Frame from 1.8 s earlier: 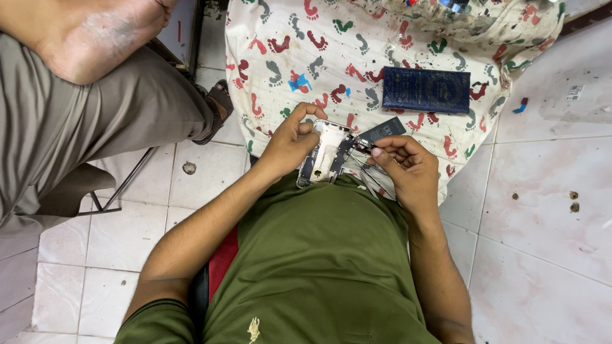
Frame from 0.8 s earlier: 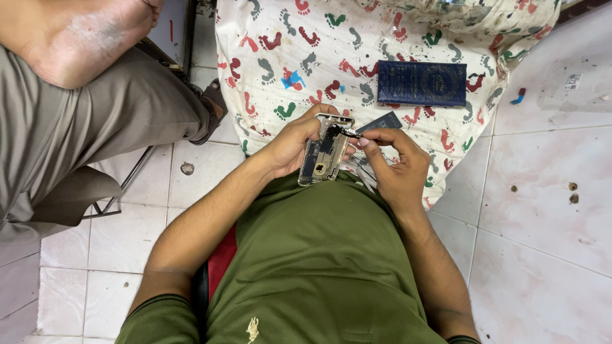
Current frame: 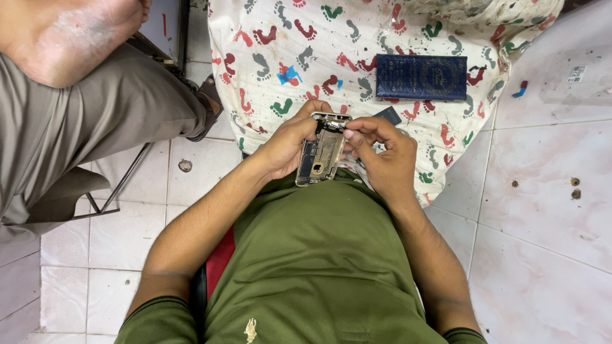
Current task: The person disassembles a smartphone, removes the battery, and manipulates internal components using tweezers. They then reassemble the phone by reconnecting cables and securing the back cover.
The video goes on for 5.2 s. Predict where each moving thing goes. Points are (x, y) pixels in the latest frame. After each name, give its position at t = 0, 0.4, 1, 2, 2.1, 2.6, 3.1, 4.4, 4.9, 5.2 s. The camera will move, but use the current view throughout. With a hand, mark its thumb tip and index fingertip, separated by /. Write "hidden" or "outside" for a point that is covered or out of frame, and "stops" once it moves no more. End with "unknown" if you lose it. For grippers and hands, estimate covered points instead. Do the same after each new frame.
gold smartphone housing: (322, 149) (324, 152) (336, 157) (336, 202) (337, 205) (340, 214) (349, 233) (350, 236) stops
black charging port flex cable: (330, 127) (328, 127) (337, 118) (342, 171) (343, 174) (355, 180) (355, 198) (351, 213) stops
left hand: (314, 134)/(333, 113) (318, 138)/(327, 116) (327, 127)/(345, 104) (331, 183)/(353, 154) (332, 185)/(354, 158) (331, 199)/(358, 170) (338, 218)/(368, 193) (346, 233)/(373, 194) (342, 237)/(375, 199) (338, 239)/(367, 203)
right hand: (349, 133)/(349, 126) (346, 131)/(348, 122) (362, 123)/(361, 108) (366, 172)/(365, 161) (369, 174)/(367, 164) (391, 179)/(392, 169) (390, 195)/(392, 185) (385, 211)/(385, 200) (381, 216)/(380, 204) (376, 221)/(378, 207)

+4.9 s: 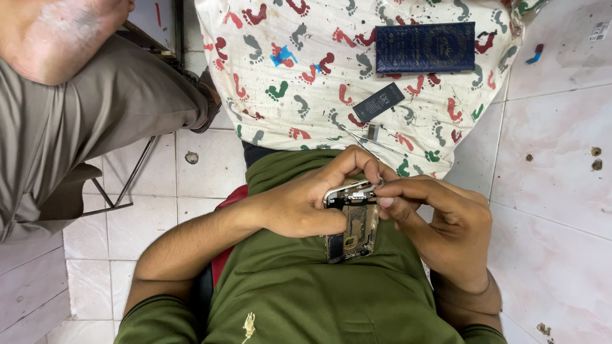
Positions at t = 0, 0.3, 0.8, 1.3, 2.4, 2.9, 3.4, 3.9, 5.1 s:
black charging port flex cable: (354, 199) (350, 199) (349, 199) (354, 203) (376, 188) (368, 195) (358, 204) stops
left hand: (346, 222)/(378, 181) (341, 224)/(370, 186) (344, 224)/(372, 184) (334, 226)/(378, 187) (337, 220)/(384, 180) (332, 225)/(382, 180) (333, 226)/(381, 183) stops
right hand: (385, 198)/(384, 186) (379, 204)/(381, 189) (381, 199)/(379, 186) (388, 205)/(385, 192) (415, 182)/(418, 173) (406, 190)/(407, 178) (390, 203)/(389, 192) (393, 201)/(392, 190) (390, 200)/(390, 186)

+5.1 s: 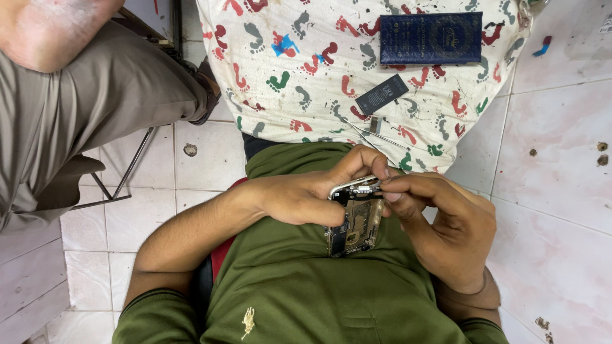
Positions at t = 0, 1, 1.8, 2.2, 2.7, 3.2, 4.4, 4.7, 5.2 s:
gold smartphone housing: (356, 218) (356, 220) (356, 222) (358, 224) (362, 226) (364, 226) (360, 232) stops
black charging port flex cable: (360, 194) (361, 194) (361, 199) (365, 198) (367, 203) (366, 206) hidden hidden hidden
left hand: (337, 217)/(386, 172) (344, 165)/(388, 178) (333, 179)/(392, 178) (344, 211)/(386, 174) (348, 206)/(383, 178) (351, 212)/(381, 184) (356, 217)/(380, 190) (355, 224)/(382, 188) (352, 232)/(379, 195)
right hand: (391, 194)/(391, 180) (400, 197)/(400, 186) (383, 204)/(398, 191) (387, 201)/(404, 191) (387, 208)/(404, 200) (384, 211)/(395, 202) (372, 222)/(374, 216) (379, 216)/(376, 211) (384, 224)/(381, 222)

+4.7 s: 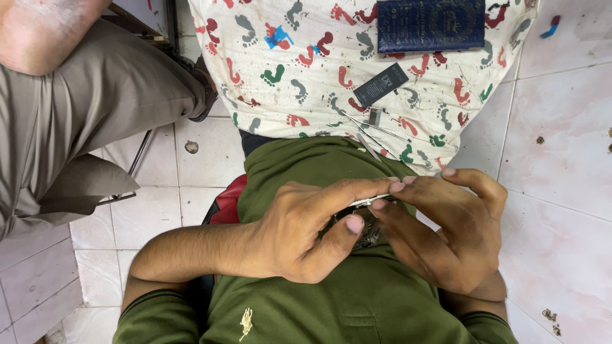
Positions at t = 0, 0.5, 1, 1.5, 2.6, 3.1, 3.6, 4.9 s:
gold smartphone housing: (366, 226) (368, 227) (371, 225) (367, 223) (363, 230) (366, 233) (367, 234) (359, 205)
left hand: (358, 219)/(384, 182) (355, 227)/(382, 189) (354, 225)/(389, 185) (353, 215)/(380, 173) (358, 206)/(364, 189) (355, 218)/(373, 195) (362, 217)/(379, 198) (360, 238)/(376, 230)
right hand: (382, 209)/(379, 205) (388, 217)/(385, 215) (391, 216)/(386, 214) (379, 211)/(373, 203) (369, 212)/(378, 180) (373, 209)/(384, 182) (381, 211)/(390, 185) (375, 251)/(404, 242)

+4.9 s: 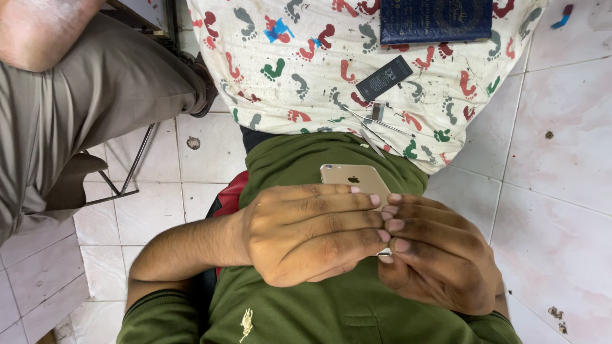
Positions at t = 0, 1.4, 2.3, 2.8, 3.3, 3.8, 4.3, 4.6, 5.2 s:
gold smartphone housing: (361, 203) (404, 270) (377, 171) (376, 179) (385, 206) (413, 253) (396, 165) (392, 164) (387, 173)
left hand: (363, 236)/(378, 228) (400, 319)/(425, 316) (372, 207)/(382, 196) (366, 214)/(372, 207) (372, 261)/(391, 253) (409, 295)/(428, 290) (380, 189)/(398, 186) (376, 184)/(389, 185) (376, 196)/(375, 191)
right hand: (378, 248)/(408, 240) (423, 255)/(458, 248) (386, 211)/(413, 209) (374, 219)/(399, 219) (383, 264)/(398, 253) (410, 266)/(444, 269) (392, 208)/(420, 202) (388, 206)/(417, 203) (368, 209)/(389, 210)

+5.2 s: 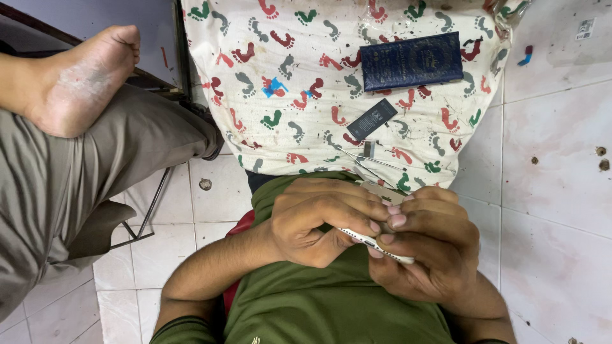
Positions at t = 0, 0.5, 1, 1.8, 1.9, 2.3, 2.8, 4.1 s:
gold smartphone housing: (382, 206) (373, 228) (361, 208) (355, 208) (355, 207) (353, 200) (356, 211) (363, 223)
black charging port flex cable: hidden hidden (363, 175) (359, 177) (357, 175) (350, 161) (354, 175) (360, 185)
left hand: (373, 229)/(370, 225) (364, 227)/(366, 218) (356, 173)/(358, 168) (355, 174)/(356, 175) (353, 173)/(354, 173) (345, 168)/(351, 156) (352, 186)/(356, 163) (342, 223)/(358, 161)
right hand: (369, 242)/(388, 242) (368, 232)/(386, 228) (376, 180)/(382, 159) (369, 175)/(373, 164) (369, 172)/(371, 162) (362, 159)/(363, 146) (365, 170)/(369, 156) (382, 187)/(379, 167)

